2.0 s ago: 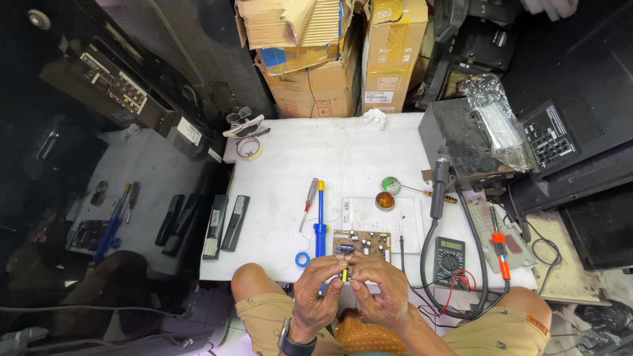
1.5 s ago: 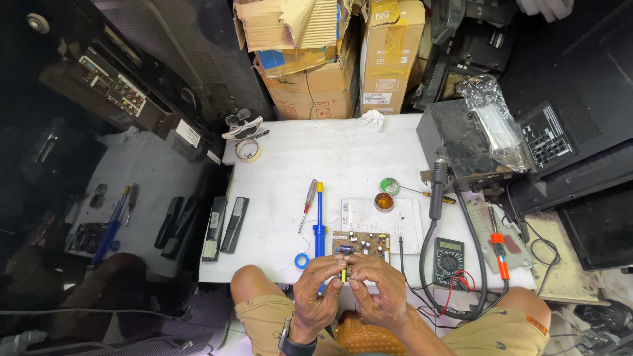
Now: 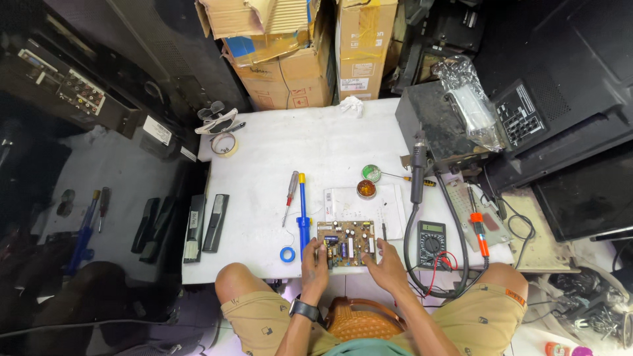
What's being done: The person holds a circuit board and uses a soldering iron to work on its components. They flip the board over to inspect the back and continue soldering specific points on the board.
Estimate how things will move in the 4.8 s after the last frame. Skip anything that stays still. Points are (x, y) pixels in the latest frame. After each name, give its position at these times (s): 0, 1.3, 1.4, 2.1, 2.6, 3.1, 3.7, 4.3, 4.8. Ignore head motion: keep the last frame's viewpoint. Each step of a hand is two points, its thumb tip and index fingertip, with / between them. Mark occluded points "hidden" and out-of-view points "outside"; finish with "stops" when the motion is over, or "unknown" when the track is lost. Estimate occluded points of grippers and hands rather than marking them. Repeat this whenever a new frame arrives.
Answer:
brown and green circuit board: (346, 244) (341, 248) (340, 248) (340, 265) (341, 268) (343, 269) stops
small yellow and black transformer: (316, 252) (290, 243) (291, 244) (314, 243) (317, 245) (321, 247) (324, 250) stops
left hand: (322, 247)/(324, 241) (287, 252)/(288, 235) (287, 253)/(289, 236) (312, 250)/(312, 233) (314, 252)/(313, 238) (318, 254)/(317, 239) (322, 256)/(321, 242) stops
right hand: (363, 253)/(379, 240) (376, 245)/(376, 227) (374, 245)/(376, 226) (358, 261)/(363, 245) (360, 266)/(365, 250) (363, 268)/(368, 250) stops

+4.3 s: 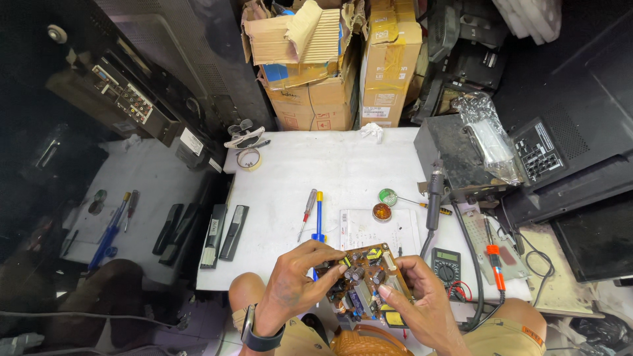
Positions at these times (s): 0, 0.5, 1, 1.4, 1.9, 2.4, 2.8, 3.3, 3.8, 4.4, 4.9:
brown and green circuit board: (365, 284) (365, 282) (366, 281) (367, 283) (358, 279) (354, 283) stops
small yellow and black transformer: (346, 262) (347, 261) (348, 260) (351, 258) (352, 264) (359, 267) (364, 272) stops
left hand: (343, 267)/(343, 254) (344, 266)/(344, 253) (344, 264)/(345, 252) (351, 262)/(345, 248) (345, 272)/(307, 213) (355, 282)/(347, 249) (362, 285)/(358, 261) (363, 286)/(359, 266) stops
right hand: (382, 288)/(388, 273) (383, 286)/(387, 270) (384, 287)/(389, 272) (391, 290)/(396, 275) (394, 285)/(392, 262) (384, 279)/(398, 238) (368, 276)/(366, 266) (367, 277)/(367, 271) (365, 280)/(366, 271) (366, 282)/(370, 272) (372, 281)/(373, 274)

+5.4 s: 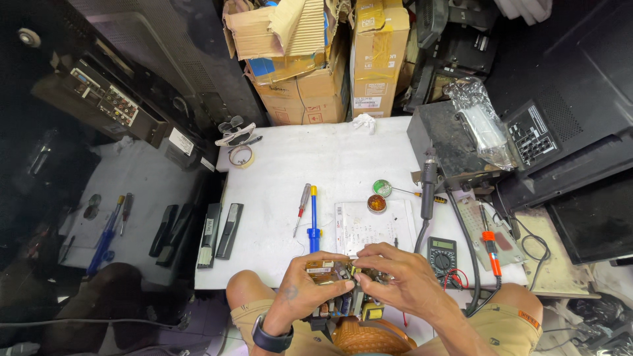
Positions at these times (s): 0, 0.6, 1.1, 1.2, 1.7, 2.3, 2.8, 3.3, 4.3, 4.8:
brown and green circuit board: (346, 287) (347, 288) (346, 287) (346, 287) (337, 285) (337, 284) (337, 284) (334, 286) (331, 289) (325, 282)
small yellow and black transformer: (355, 271) (357, 270) (356, 273) (357, 274) (345, 276) (345, 277) (345, 276) (341, 279) (336, 279) (331, 271)
left hand: (353, 282)/(351, 262) (356, 282)/(354, 261) (356, 287)/(353, 262) (356, 289)/(353, 263) (344, 289)/(342, 265) (344, 290)/(342, 265) (343, 290)/(341, 265) (342, 293)/(339, 268) (338, 296)/(333, 269) (331, 289)/(325, 262)
right hand: (360, 277)/(354, 266) (363, 275)/(361, 264) (362, 280)/(361, 271) (362, 280)/(361, 272) (351, 281)/(345, 272) (352, 281)/(351, 276) (350, 280)/(349, 278) (348, 283)/(347, 280) (344, 284)/(339, 278) (332, 278)/(334, 258)

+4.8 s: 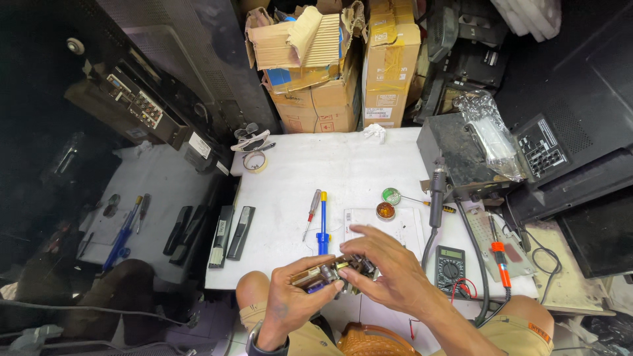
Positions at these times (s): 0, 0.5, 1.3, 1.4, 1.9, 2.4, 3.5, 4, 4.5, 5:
brown and green circuit board: (335, 276) (317, 278) (308, 294) (308, 294) (324, 282) (333, 278) (339, 278) stops
small yellow and black transformer: (341, 265) (321, 260) (298, 267) (302, 266) (306, 263) (312, 263) (315, 262) stops
left hand: (341, 284)/(336, 258) (324, 273)/(313, 252) (298, 271)/(296, 258) (297, 271)/(296, 258) (299, 268)/(288, 242) (310, 268)/(304, 260) (310, 265)/(314, 255) (314, 264)/(316, 258) stops
right hand: (343, 272)/(345, 253) (322, 264)/(327, 236) (304, 266)/(309, 262) (310, 266)/(309, 249) (337, 279)/(343, 252) (345, 286)/(355, 257) (351, 287)/(358, 251) stops

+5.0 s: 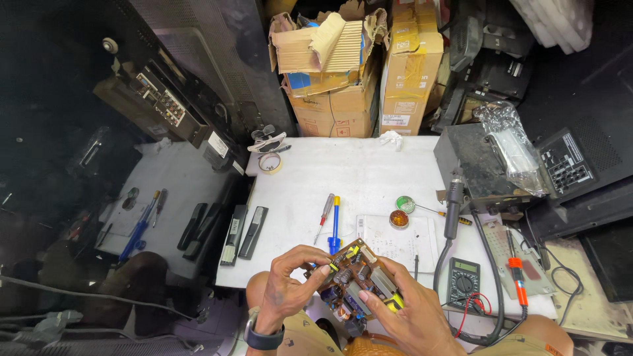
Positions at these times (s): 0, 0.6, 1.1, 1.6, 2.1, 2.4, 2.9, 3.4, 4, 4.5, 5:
brown and green circuit board: (354, 284) (360, 283) (361, 282) (361, 283) (363, 285) (359, 289) (355, 303) (371, 286) (391, 251) (385, 249) (376, 252)
small yellow and black transformer: (333, 267) (339, 266) (339, 264) (339, 264) (340, 266) (348, 266) hidden hidden hidden hidden hidden
left hand: (328, 267)/(329, 265) (334, 266)/(336, 264) (334, 266)/(334, 263) (335, 263)/(329, 260) (334, 255)/(343, 242) (320, 246)/(348, 244) (323, 251)/(352, 267) (331, 240)/(347, 259) (355, 245)/(362, 252) (354, 251)/(355, 238) (346, 250)/(347, 242)
right hand: (366, 294)/(376, 261) (370, 291)/(376, 262) (371, 291)/(380, 261) (371, 291)/(381, 259) (376, 283)/(381, 257) (383, 279)/(382, 256) (369, 281)/(355, 277) (387, 278)/(366, 288) (428, 260)/(392, 262) (422, 257)/(389, 258) (411, 259)/(381, 264)

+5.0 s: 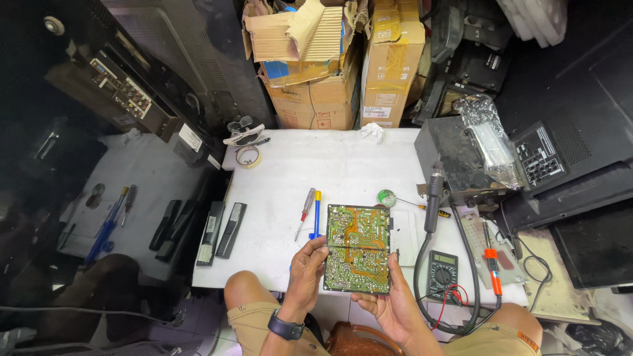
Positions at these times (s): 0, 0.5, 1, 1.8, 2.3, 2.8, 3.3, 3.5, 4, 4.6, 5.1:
brown and green circuit board: (357, 249) (354, 252) (353, 251) (348, 255) (345, 258) (335, 255) (328, 250) (332, 252) (348, 280) (367, 280) (360, 273)
orange-handled soldering iron: (493, 266) (493, 266) (493, 266) (493, 266) (493, 266) (493, 266) (493, 266) (493, 266) (493, 266) (493, 266) (507, 270)
left hand: (326, 248)/(328, 239) (327, 251)/(324, 248) (326, 255)/(324, 243) (321, 249)/(322, 246) (325, 266)/(316, 249) (328, 267)/(324, 254) (319, 265)/(314, 251) (310, 258)/(310, 244) (328, 278)/(331, 266) (342, 272)/(348, 264) (332, 268)/(335, 262)
right hand: (392, 257)/(362, 261) (390, 261)/(360, 263) (386, 262)/(375, 259) (380, 268)/(350, 264) (372, 270)/(341, 269) (364, 265)/(363, 257) (375, 272)/(391, 265) (370, 270)/(379, 263) (368, 304)/(378, 278) (483, 265)/(489, 266) (501, 270)/(509, 271)

